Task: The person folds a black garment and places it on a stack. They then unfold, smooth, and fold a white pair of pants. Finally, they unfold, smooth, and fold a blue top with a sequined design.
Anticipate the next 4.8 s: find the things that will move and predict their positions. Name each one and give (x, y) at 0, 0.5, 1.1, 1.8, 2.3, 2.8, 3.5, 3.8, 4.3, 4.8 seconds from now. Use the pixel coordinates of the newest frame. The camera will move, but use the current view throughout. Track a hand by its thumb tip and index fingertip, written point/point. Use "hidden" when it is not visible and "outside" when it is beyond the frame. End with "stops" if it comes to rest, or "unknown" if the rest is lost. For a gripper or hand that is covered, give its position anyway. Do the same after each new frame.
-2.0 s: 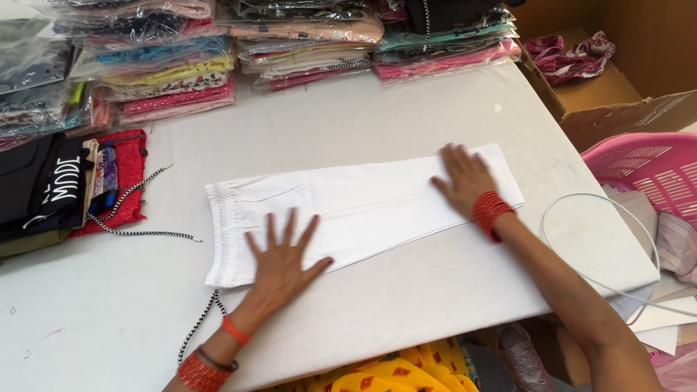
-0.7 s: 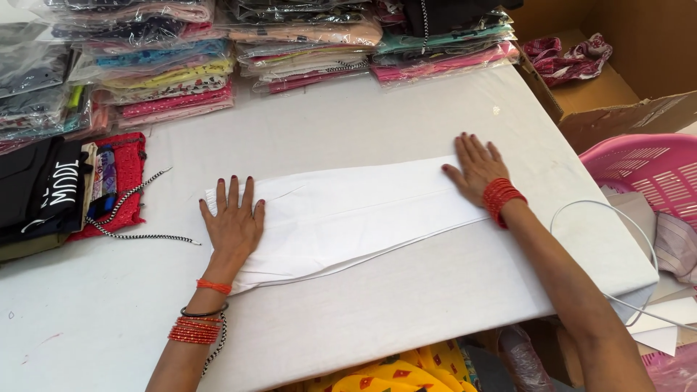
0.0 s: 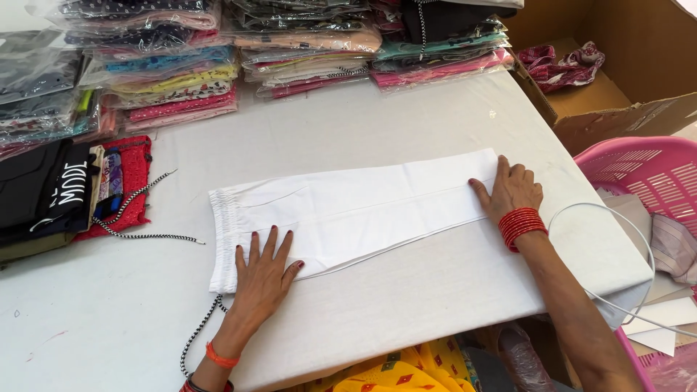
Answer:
white pants with drawstring: (354, 215) (352, 216) (314, 219) (324, 224) (309, 229) (308, 224) (303, 223) (343, 213) (368, 212) (336, 223)
left hand: (301, 262)/(289, 232) (321, 235)/(315, 211) (353, 181)/(358, 175) (329, 210)/(303, 171) (360, 217)/(341, 187) (344, 224)/(327, 195) (325, 201)/(315, 185) (372, 198)/(362, 181) (406, 212)/(396, 192) (407, 257)/(402, 241)
right hand: (469, 182)/(503, 157) (474, 181)/(504, 176) (410, 180)/(414, 149) (381, 204)/(379, 170) (370, 195)/(372, 165) (388, 211)/(398, 178) (398, 196)/(401, 172) (435, 173)/(439, 149) (431, 159)/(435, 135) (345, 191)/(341, 169)

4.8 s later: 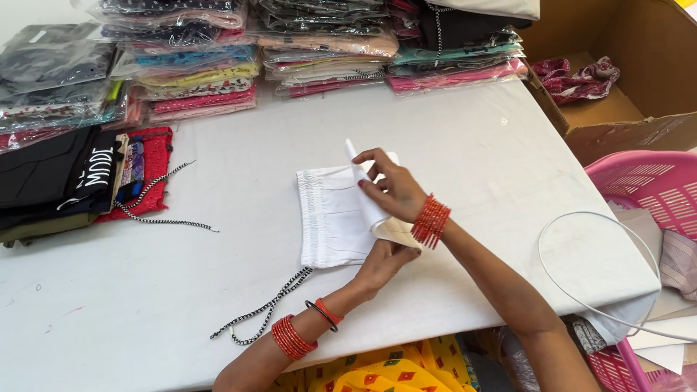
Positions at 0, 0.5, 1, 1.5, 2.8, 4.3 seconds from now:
left hand: (418, 252)/(413, 237) (394, 269)/(401, 265) (331, 210)/(313, 184) (314, 196)/(308, 176) (310, 198)/(314, 191) (365, 214)/(363, 191)
right hand: (362, 183)/(359, 162) (348, 198)/(339, 176) (412, 168)/(403, 155) (393, 193)/(395, 173) (392, 180)/(397, 178) (371, 230)/(379, 220)

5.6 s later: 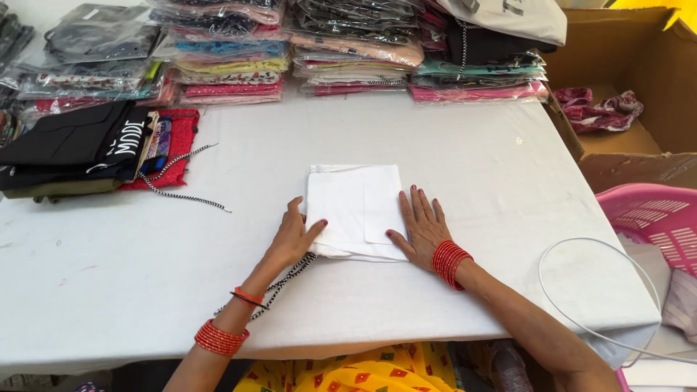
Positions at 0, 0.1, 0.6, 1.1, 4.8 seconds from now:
white pants with drawstring: (355, 211) (356, 213) (359, 213) (211, 181) (65, 129)
left hand: (325, 222)/(297, 198) (319, 213)/(289, 199) (320, 204)/(297, 194) (173, 164)/(175, 137) (384, 382)/(387, 368)
right hand: (386, 233)/(400, 194) (386, 232)/(398, 192) (415, 201)/(423, 177) (416, 206)/(419, 187) (413, 229)/(404, 218)

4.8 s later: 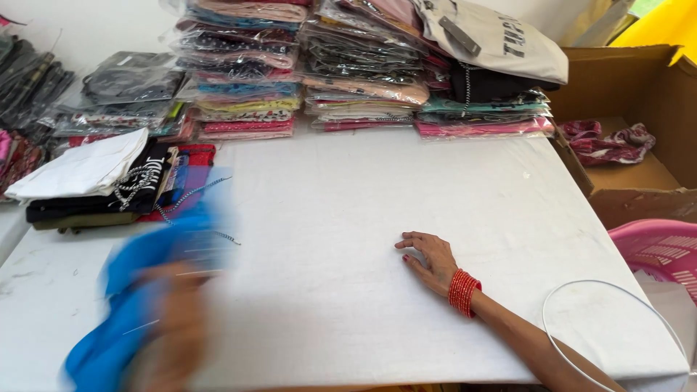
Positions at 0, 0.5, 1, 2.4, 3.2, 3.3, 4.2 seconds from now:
blue sequined top: (142, 289) (287, 279) (300, 271) (315, 253) (322, 238) (324, 234) (435, 337)
left hand: outside (375, 289)/(374, 279) (356, 302)/(346, 282) (344, 205)/(341, 188) (284, 261)/(276, 247) (281, 256)/(272, 245) unknown
right hand: (407, 258)/(398, 247) (400, 257)/(396, 238) (453, 219)/(450, 219) (364, 207)/(355, 194) (403, 218)/(410, 198) (407, 211)/(413, 195) (641, 250)/(610, 244)

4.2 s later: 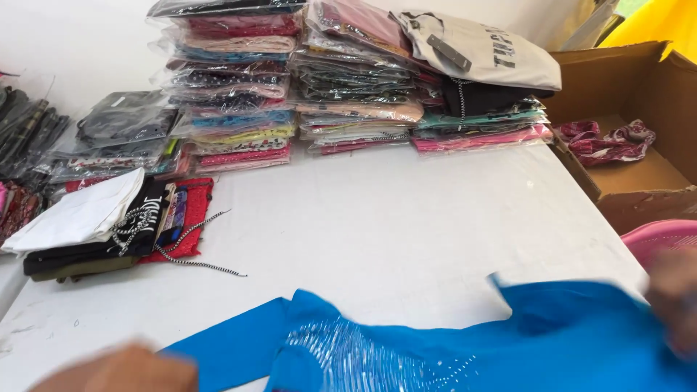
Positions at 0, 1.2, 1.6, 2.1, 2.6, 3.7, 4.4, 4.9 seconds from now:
blue sequined top: (446, 351) (360, 200) (361, 201) (368, 210) (389, 238) (392, 268) (398, 268) (397, 272)
right hand: (640, 247)/(609, 243) (439, 232)/(444, 188) (453, 261)/(451, 224) (512, 229)/(498, 229) (539, 299)/(521, 295) (574, 317)/(549, 302) (400, 235)/(396, 209) (460, 181)/(470, 168)

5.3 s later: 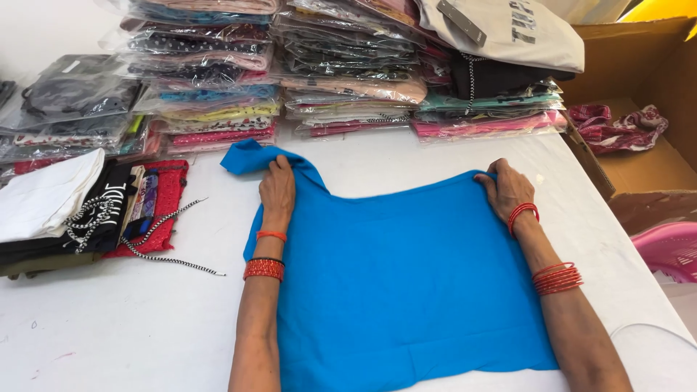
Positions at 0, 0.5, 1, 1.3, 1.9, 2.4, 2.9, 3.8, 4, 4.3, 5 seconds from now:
blue sequined top: (403, 281) (393, 273) (395, 267) (394, 266) (401, 263) (400, 269) (399, 269) (407, 272) (402, 271) (391, 270) (391, 228)
left hand: (286, 167)/(280, 167) (285, 157)/(283, 157) (286, 157)/(284, 157) (295, 169)/(283, 161) (275, 243)/(256, 215) (300, 359)/(295, 313) outside unknown
right hand: (471, 181)/(487, 177) (476, 174)/(489, 168) (478, 167)/(489, 167) (487, 168)/(498, 169) (473, 207)/(497, 179) (506, 302)/(508, 262) (559, 389)/(555, 343) (601, 331)/(601, 318) (582, 306)/(581, 298) (558, 263)/(554, 256) (536, 247)/(556, 223)

